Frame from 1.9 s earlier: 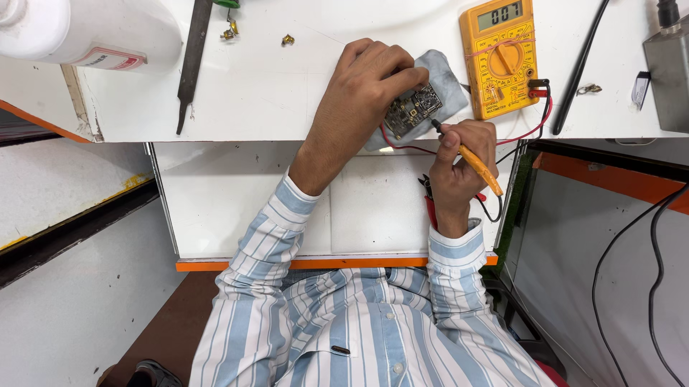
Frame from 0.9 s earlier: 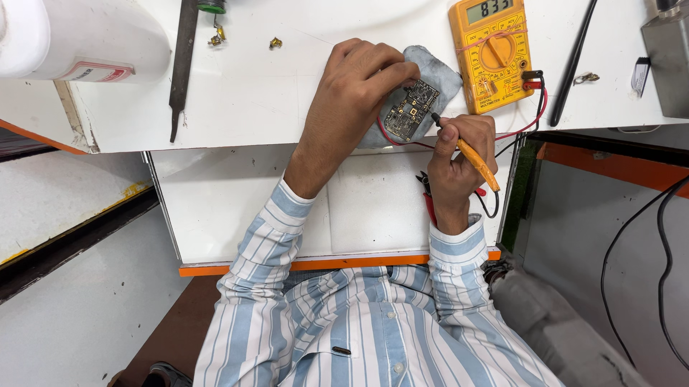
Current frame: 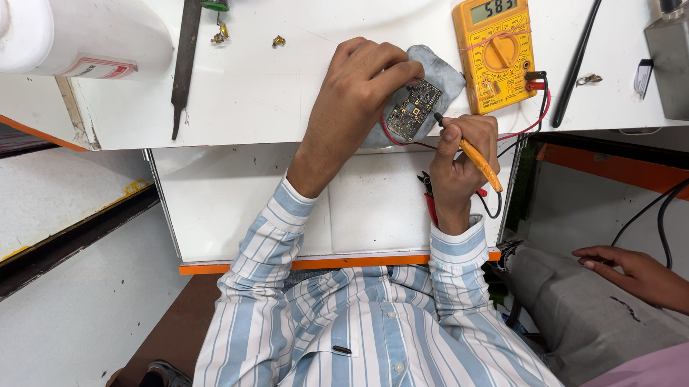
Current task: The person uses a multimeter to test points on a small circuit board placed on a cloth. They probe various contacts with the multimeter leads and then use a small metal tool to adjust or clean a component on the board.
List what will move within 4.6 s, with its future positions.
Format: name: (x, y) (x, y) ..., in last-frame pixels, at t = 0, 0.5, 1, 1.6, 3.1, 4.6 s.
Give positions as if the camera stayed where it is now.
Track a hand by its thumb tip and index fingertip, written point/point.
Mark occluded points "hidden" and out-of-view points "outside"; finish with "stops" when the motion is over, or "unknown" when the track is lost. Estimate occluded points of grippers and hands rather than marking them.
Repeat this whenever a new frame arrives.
orange-handled multimeter probe with black lead: (473, 154) (473, 153) (472, 153) (472, 152) (486, 144) (467, 152)
left hand: (408, 91)/(417, 73) (408, 88)/(416, 74) (407, 89)/(417, 75) (409, 90)/(417, 74) (400, 101)/(399, 87) (390, 104)/(391, 86)
right hand: (449, 122)/(448, 124) (451, 121)/(449, 124) (451, 121)/(449, 124) (451, 121)/(448, 124) (467, 124)/(457, 125) (445, 129)/(437, 129)

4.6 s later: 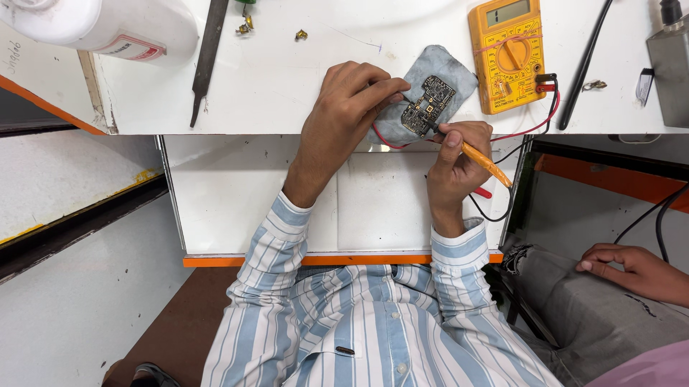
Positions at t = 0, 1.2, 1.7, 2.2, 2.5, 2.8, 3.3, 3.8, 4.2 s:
orange-handled multimeter probe with black lead: (474, 154) (472, 150) (468, 144) (468, 143) (468, 143) (468, 144) (468, 144) (469, 140) (470, 138)
right hand: (453, 130)/(444, 131) (448, 125)/(442, 124) (442, 119)/(438, 117) stops

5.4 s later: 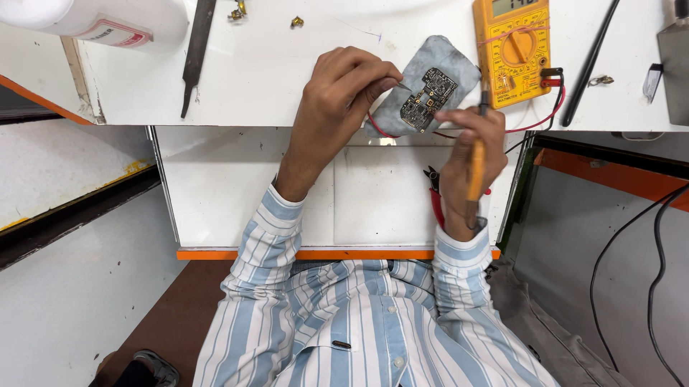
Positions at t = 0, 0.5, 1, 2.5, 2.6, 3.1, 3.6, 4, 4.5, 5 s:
small circuit board: (428, 99) (431, 98) (467, 94) (427, 103) stops
orange-handled multimeter probe with black lead: (478, 151) (460, 138) (526, 131) (492, 140) (491, 140) (484, 142) (483, 142) (479, 143) stops
multimeter probe with red lead: (395, 82) (396, 93) (399, 85) (397, 97) stops
left hand: (394, 85)/(395, 74) (403, 94)/(399, 83) (403, 88)/(399, 78) (398, 101)/(396, 90) stops
right hand: (461, 126)/(456, 116) (425, 135)/(441, 118) (502, 100)/(504, 93) (476, 125)/(471, 119) (472, 125)/(469, 119) (460, 123)/(457, 123) (459, 125)/(455, 124) (454, 122)/(452, 123) (449, 121)/(446, 123) (449, 120)/(448, 122)

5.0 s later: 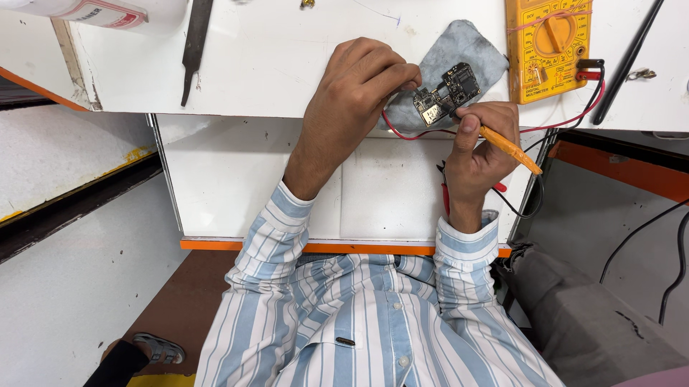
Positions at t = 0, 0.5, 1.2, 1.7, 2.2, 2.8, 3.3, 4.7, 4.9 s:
orange-handled multimeter probe with black lead: (493, 137) (492, 138) (492, 139) (492, 140) (481, 139) (527, 137) (519, 137) (475, 146) (475, 145)
right hand: (466, 112)/(464, 113) (465, 113)/(464, 115) (465, 112)/(462, 114) (464, 113)/(461, 115) (455, 112)/(455, 114) (519, 122)/(507, 115) (509, 119)/(494, 114) (447, 118)/(447, 116) (446, 117)/(449, 115)

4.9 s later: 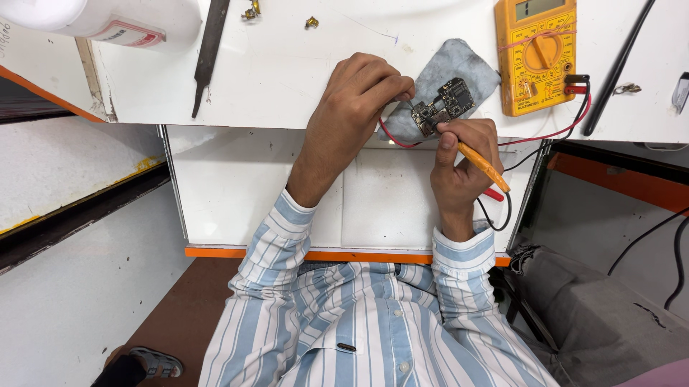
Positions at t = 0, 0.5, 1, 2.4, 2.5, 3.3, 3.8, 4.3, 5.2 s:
small circuit board: (442, 106) (442, 106) (442, 106) (441, 107) (441, 106) (417, 110) stops
orange-handled multimeter probe with black lead: (473, 156) (470, 154) (470, 154) (479, 161) (478, 159) (490, 136) (480, 131) (468, 140) (490, 144)
multimeter probe with red lead: (407, 100) (406, 100) (405, 100) (402, 96) (402, 93) (408, 70) (406, 70) (410, 72) hidden
grey-blue cloth: (447, 87) (447, 87) (447, 87) (447, 87) (447, 87) (424, 87) stops
left hand: (403, 100)/(408, 88) (403, 100)/(408, 88) (402, 101)/(405, 88) (398, 98)/(404, 85) (400, 95)/(403, 82) (406, 73)/(406, 61) (407, 71)/(404, 61) (412, 77)/(409, 59) (419, 99)/(413, 85)
right hand: (444, 129)/(447, 127) (442, 128)/(445, 126) (443, 128)/(444, 126) (459, 133)/(461, 122) (459, 127)/(464, 117) (473, 116)/(481, 104) (459, 111)/(464, 99) (447, 118)/(451, 107) (470, 123)/(467, 118)

